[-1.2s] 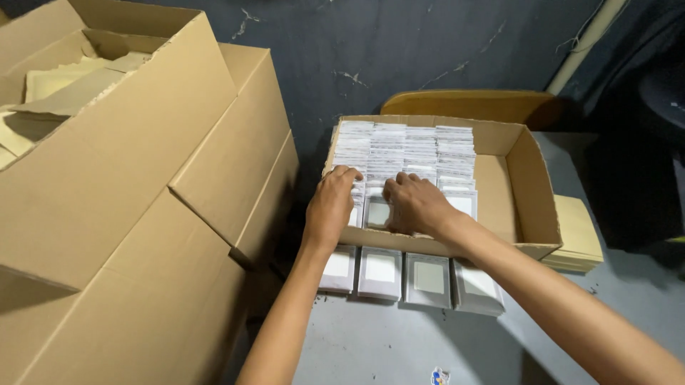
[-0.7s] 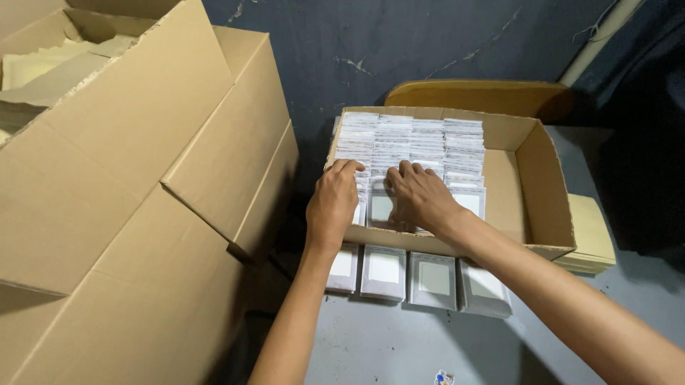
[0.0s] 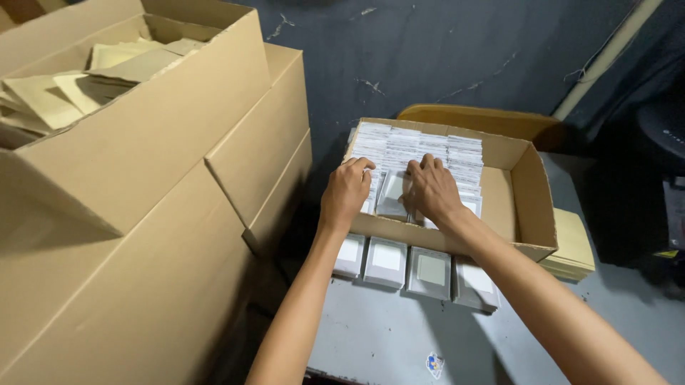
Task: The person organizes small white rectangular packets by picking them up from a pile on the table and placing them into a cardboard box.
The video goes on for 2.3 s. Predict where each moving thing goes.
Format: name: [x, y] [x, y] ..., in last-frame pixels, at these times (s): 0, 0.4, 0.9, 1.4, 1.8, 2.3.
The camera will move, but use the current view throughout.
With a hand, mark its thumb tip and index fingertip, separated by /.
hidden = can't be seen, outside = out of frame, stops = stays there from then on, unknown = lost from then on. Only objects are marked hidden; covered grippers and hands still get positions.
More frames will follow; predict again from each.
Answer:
small bunch of white packets: [396, 191] [404, 179] [460, 212] [474, 232] [471, 238] [466, 258]
left hand: [364, 172]/[374, 170] [376, 171]/[380, 161] [445, 214]/[438, 202] [464, 215]/[456, 222] [461, 221]/[451, 233] [468, 234]/[456, 248]
right hand: [409, 196]/[413, 174] [416, 177]/[426, 159] [453, 214]/[461, 198] [481, 222]/[478, 221] [486, 225]/[472, 227] [472, 236]/[473, 250]

